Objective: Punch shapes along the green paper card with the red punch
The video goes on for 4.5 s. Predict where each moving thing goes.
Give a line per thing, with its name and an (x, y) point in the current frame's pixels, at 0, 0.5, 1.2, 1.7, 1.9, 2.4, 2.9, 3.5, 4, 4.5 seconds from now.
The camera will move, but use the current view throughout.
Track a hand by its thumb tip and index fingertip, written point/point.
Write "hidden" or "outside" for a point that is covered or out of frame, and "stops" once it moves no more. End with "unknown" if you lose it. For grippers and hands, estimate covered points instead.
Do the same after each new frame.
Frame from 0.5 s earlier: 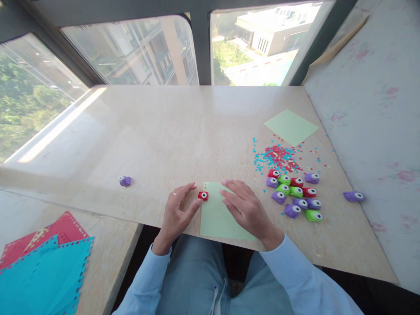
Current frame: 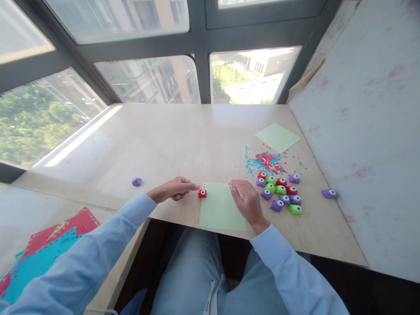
left hand: (201, 189)/(185, 192) (205, 191)/(191, 192) (207, 194)/(192, 188) (206, 194)/(196, 186) (206, 198)/(201, 190) (201, 195)/(206, 190) (202, 196)/(205, 191) (202, 195)/(202, 185) (192, 198)/(196, 193) (165, 191)/(169, 182)
right hand: (233, 187)/(227, 185) (233, 186)/(227, 186) (232, 186)/(226, 186) (232, 185)/(227, 186) (232, 186)/(228, 186) (232, 186)/(228, 186) (232, 186)/(228, 187) (230, 187)/(227, 188) (231, 188)/(227, 189) (242, 188)/(237, 187)

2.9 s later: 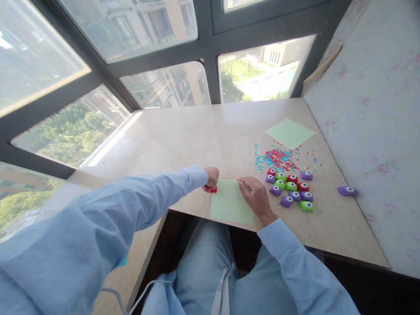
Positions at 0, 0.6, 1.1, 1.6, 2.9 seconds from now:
red paper punch: (213, 190) (213, 189) (206, 188) hidden (166, 179)
light green paper card: (232, 202) (232, 202) (232, 202) (232, 202) (219, 193)
left hand: (213, 191)/(215, 187) (213, 190)/(212, 182) (204, 193)/(207, 189) (180, 186)/(183, 178) (217, 186)/(213, 174)
right hand: (240, 182)/(236, 183) (239, 183)/(236, 184) (239, 184)/(236, 185) (249, 184)/(244, 182) (252, 190)/(250, 187)

